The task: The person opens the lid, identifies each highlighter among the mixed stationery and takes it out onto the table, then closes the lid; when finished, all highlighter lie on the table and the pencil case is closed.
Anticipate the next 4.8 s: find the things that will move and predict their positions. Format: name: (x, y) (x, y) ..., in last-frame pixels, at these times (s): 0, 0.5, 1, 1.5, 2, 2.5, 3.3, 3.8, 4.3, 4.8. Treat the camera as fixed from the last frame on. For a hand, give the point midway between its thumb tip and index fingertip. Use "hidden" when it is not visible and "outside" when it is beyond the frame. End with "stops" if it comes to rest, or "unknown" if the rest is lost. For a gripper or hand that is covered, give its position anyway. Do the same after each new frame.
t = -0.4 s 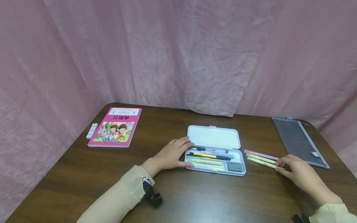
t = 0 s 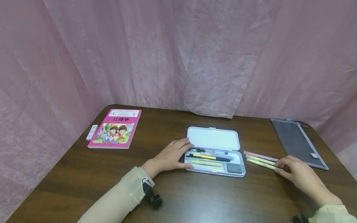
light blue highlighter: (218, 156) (218, 156) (218, 156) (218, 156) (218, 156) (218, 156) (217, 155) (220, 153) (232, 152) (243, 152)
right hand: (272, 170) (273, 166) (265, 156) (248, 150) (233, 152) (229, 156) (229, 159) (233, 156) (243, 155) (255, 156)

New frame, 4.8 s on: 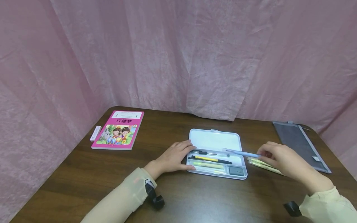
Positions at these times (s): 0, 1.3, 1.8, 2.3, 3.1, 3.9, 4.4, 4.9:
light blue highlighter: (244, 154) (267, 168) (268, 172) (268, 172) (268, 174) (275, 179) stops
right hand: (256, 158) (281, 174) (283, 179) (282, 179) (284, 180) (280, 169) (259, 160) (240, 160)

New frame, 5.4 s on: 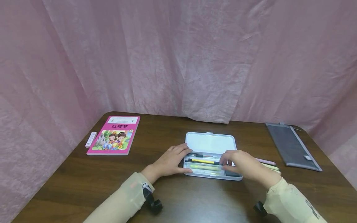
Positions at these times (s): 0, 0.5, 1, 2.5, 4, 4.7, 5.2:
white and yellow highlighter: (207, 172) (207, 172) (207, 172) (207, 171) (231, 161) (248, 168) (258, 172)
right hand: (219, 167) (213, 173) (212, 176) (214, 171) (241, 164) (259, 172) (267, 176)

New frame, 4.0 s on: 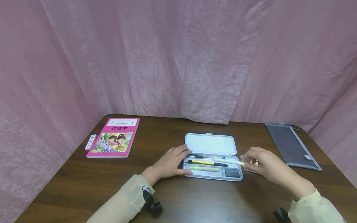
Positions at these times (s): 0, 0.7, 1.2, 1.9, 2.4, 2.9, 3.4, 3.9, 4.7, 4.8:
white and yellow highlighter: (230, 162) (247, 168) (257, 172) (258, 174) (258, 175) (257, 175) (265, 178) stops
right hand: (240, 165) (259, 172) (267, 176) (270, 179) (269, 180) (270, 181) (271, 178) (264, 167) (233, 160) (229, 160)

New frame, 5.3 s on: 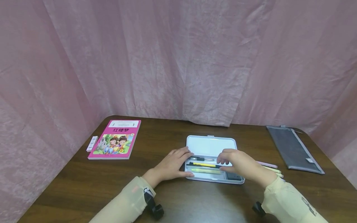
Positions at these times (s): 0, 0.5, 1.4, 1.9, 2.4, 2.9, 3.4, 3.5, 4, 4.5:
pale yellow highlighter: (206, 171) (206, 171) (204, 172) (204, 174) (205, 175) (205, 173) (209, 167) (212, 166) (222, 162) (231, 163)
right hand: (217, 166) (211, 170) (210, 173) (210, 174) (211, 174) (213, 171) (219, 167) (220, 166) (231, 164) (240, 167)

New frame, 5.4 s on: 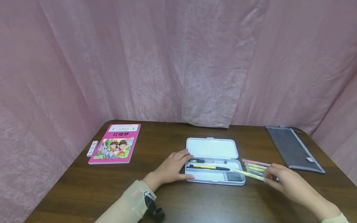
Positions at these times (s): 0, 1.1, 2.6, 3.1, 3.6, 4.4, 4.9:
pale yellow highlighter: (250, 175) (261, 181) (263, 184) stops
right hand: (261, 179) (271, 186) (271, 187) (269, 176) (255, 159) (237, 150) (234, 152)

